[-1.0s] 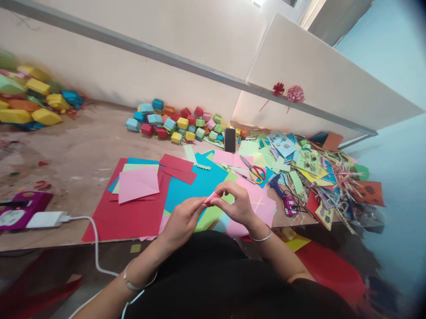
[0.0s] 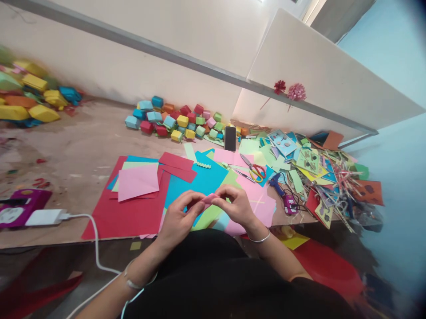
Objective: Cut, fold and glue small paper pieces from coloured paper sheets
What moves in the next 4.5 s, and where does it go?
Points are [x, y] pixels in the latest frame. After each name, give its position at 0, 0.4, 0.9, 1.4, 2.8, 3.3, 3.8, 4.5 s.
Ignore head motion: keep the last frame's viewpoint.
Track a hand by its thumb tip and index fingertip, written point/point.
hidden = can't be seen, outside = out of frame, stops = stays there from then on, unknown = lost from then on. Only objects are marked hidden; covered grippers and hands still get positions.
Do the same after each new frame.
small folded pink paper: [209, 199] [207, 203] [201, 199] [199, 200] [200, 206] [205, 204] stops
left hand: [205, 201]/[207, 202] [206, 198]/[203, 202] [210, 200]/[203, 198] [202, 197]/[193, 193] [200, 198]/[196, 202] [205, 200]/[204, 201] [204, 205]/[204, 206] [205, 205]/[204, 204]
right hand: [209, 199]/[214, 199] [207, 203]/[211, 205] [203, 200]/[206, 209] [203, 202]/[205, 211] [205, 205]/[207, 211] [209, 201]/[209, 205] [209, 205]/[210, 211] [210, 203]/[215, 214]

